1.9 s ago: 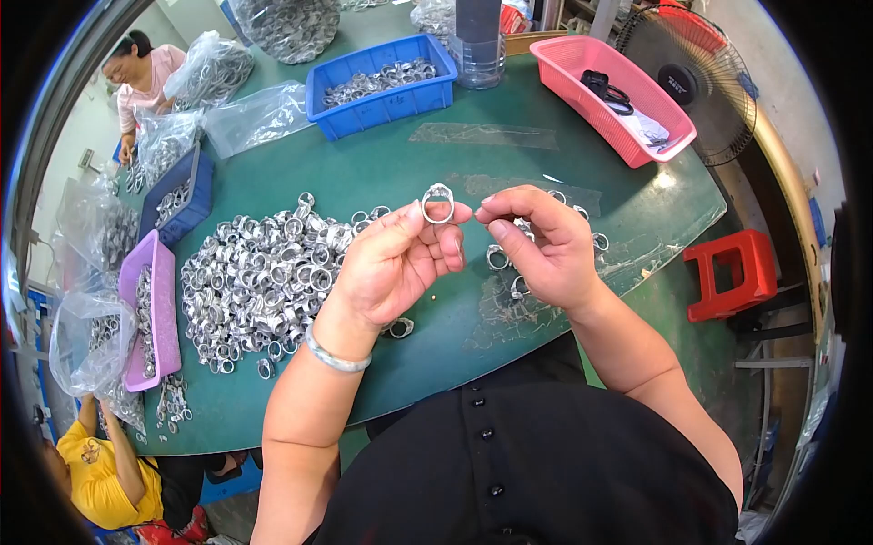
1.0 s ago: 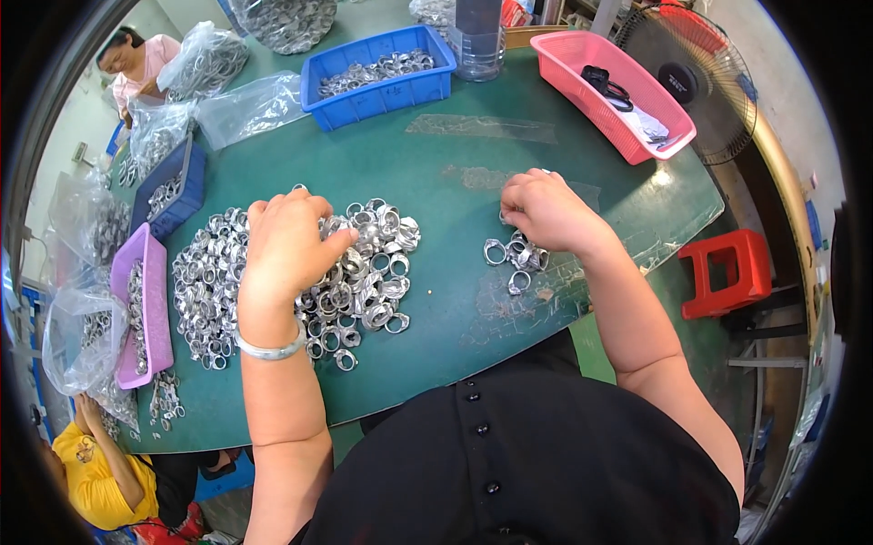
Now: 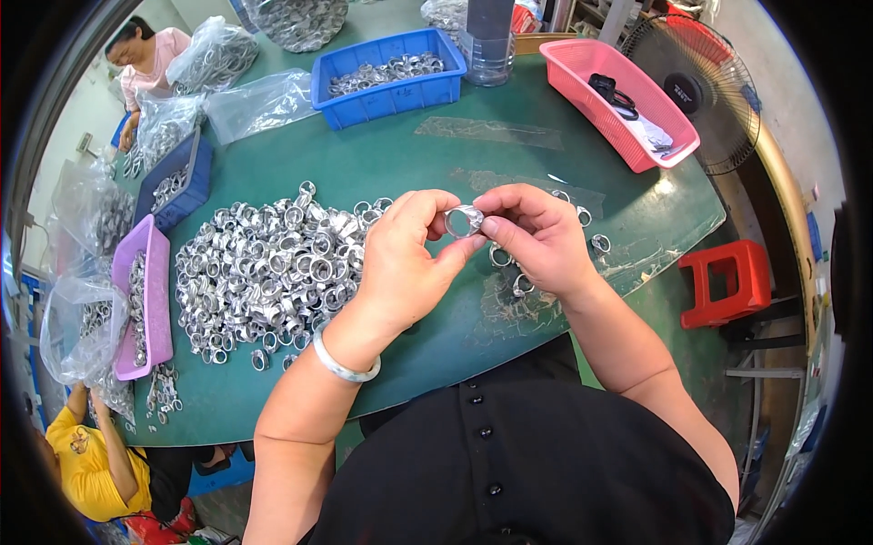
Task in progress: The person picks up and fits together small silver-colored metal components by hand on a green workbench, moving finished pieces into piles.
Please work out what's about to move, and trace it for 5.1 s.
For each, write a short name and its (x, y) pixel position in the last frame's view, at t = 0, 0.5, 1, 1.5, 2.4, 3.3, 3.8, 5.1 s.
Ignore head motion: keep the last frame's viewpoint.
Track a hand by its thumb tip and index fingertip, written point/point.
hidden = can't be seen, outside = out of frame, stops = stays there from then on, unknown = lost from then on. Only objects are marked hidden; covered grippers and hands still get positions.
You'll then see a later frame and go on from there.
silver metal ring: (464, 221) (470, 214) (461, 204) (454, 204) (469, 214) (324, 211) (386, 158) hidden
silver metal ring: hidden hidden hidden hidden hidden (527, 200) (527, 202) (443, 220)
left hand: (473, 241)/(452, 207) (469, 239)/(460, 194) (449, 213)/(469, 193) (434, 205)/(476, 197) (457, 223)/(480, 201) (328, 219)/(319, 204) (380, 166)/(370, 169) (455, 239)/(446, 205)
right hand: (486, 224)/(475, 203) (494, 217)/(483, 197) (506, 215)/(497, 194) (505, 217)/(495, 201) unknown

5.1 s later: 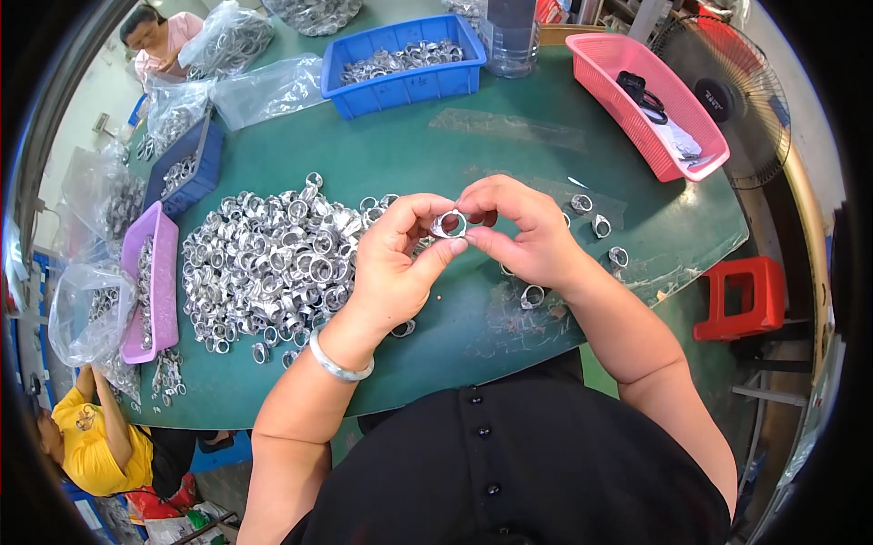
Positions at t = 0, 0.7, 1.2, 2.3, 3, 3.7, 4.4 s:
silver metal ring: (450, 225) (449, 225) (458, 232) (397, 212) hidden hidden hidden
silver metal ring: hidden hidden hidden hidden (509, 213) (486, 218) (482, 216)
left hand: (461, 246)/(454, 209) (447, 244)/(438, 209) (458, 255)/(451, 215) (401, 229)/(385, 213) (433, 251)/(426, 214) (472, 242)/(475, 209) (466, 240)/(464, 199)
right hand: (469, 235)/(464, 208) (468, 236)/(463, 212) (479, 226)/(479, 218) (549, 198)/(543, 188) (515, 215)/(507, 213) (495, 221)/(476, 213) (496, 218)/(486, 198)

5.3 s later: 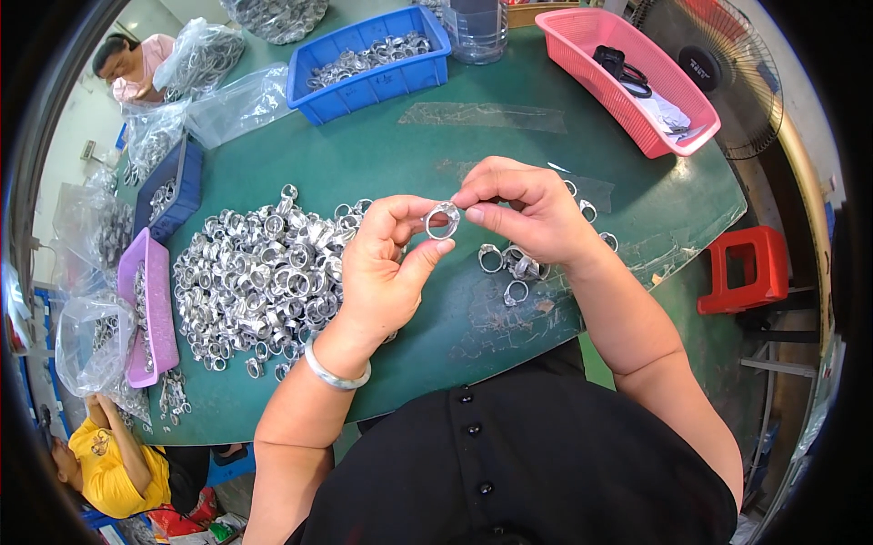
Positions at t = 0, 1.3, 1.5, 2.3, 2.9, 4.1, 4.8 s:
silver metal ring: (442, 221) (341, 177) (328, 172) stops
silver metal ring: hidden (496, 191) (459, 212) (451, 223) stops
left hand: (444, 244)/(430, 203) (376, 239)/(364, 205) (455, 260)/(431, 220) (454, 243)/(440, 220) (448, 240)/(434, 216) (441, 239)/(438, 210) (419, 220)/(450, 234)
right hand: (470, 214)/(458, 207) (503, 194)/(499, 189) (465, 206)/(448, 188) (459, 225)/(438, 204) (467, 232)/(450, 201) (464, 240)/(452, 209) (463, 232)/(452, 206)

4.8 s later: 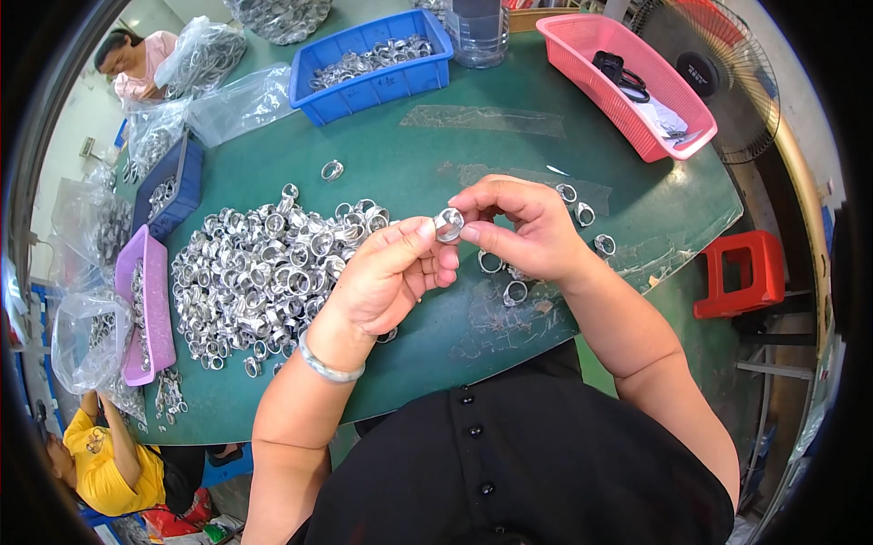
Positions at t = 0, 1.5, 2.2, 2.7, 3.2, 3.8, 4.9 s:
silver metal ring: (490, 260) (467, 241) (453, 236) (452, 232) (449, 229) (443, 225) (440, 228)
left hand: (421, 219)/(452, 233) (349, 234)/(317, 231) (452, 258)/(431, 232) (447, 255)/(431, 225) (440, 248)/(436, 212) (441, 245)/(448, 204) (420, 228)/(456, 241)
right hand: (464, 231)/(454, 206) (479, 242)/(471, 232) (475, 241)/(462, 217) (472, 238)/(458, 199) (473, 241)/(461, 204) (474, 236)/(463, 205) unknown

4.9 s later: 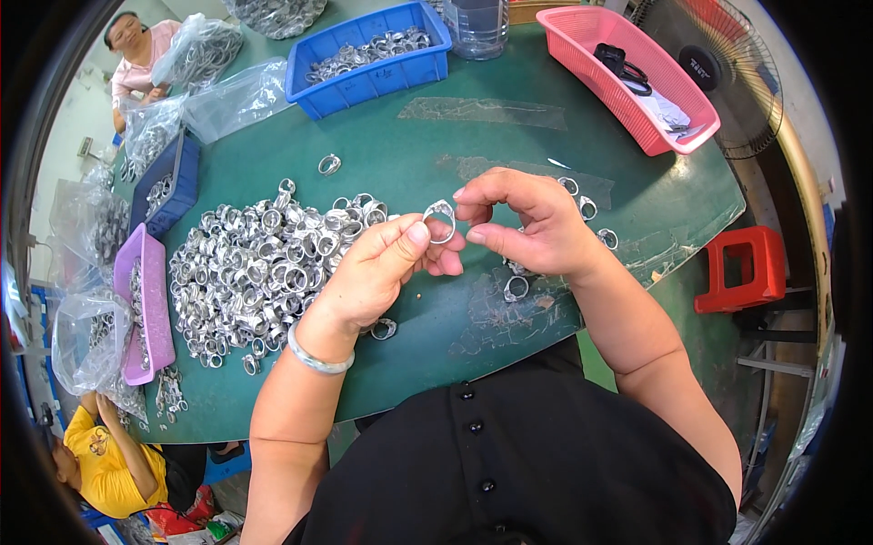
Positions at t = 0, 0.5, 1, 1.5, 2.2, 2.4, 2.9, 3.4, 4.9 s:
silver metal ring: (439, 222) (448, 237) (450, 236) (448, 231) (451, 231) (451, 231) (449, 230) (435, 239) (461, 245)
left hand: (419, 223)/(455, 236) (429, 232)/(458, 252) (429, 228)/(457, 255) (431, 232)/(457, 246) (452, 257)/(459, 240) (455, 257)/(459, 240) (456, 255)/(463, 238) (417, 257)/(424, 248) (436, 240)/(475, 260)

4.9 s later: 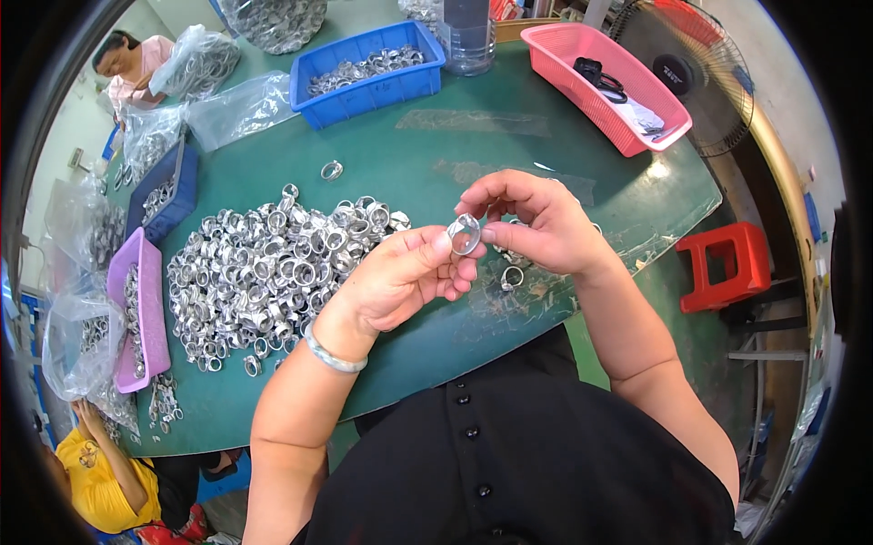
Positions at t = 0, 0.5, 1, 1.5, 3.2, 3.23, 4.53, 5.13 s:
silver metal ring: (464, 234) (457, 231) (460, 232) (462, 227) (435, 207) (435, 207) hidden hidden
left hand: (442, 229)/(476, 249) (431, 229)/(472, 243) (435, 234)/(468, 240) (458, 247)/(451, 209) (407, 207)/(460, 213) (408, 207)/(461, 213) (275, 284)/(253, 267) (283, 282)/(258, 256)
right hand: (486, 234)/(469, 206) (480, 234)/(470, 217) (483, 236)/(472, 219) (485, 226)/(472, 211) (522, 281)/(506, 233) (523, 285)/(506, 237) (527, 252)/(513, 232) (521, 245)/(513, 224)

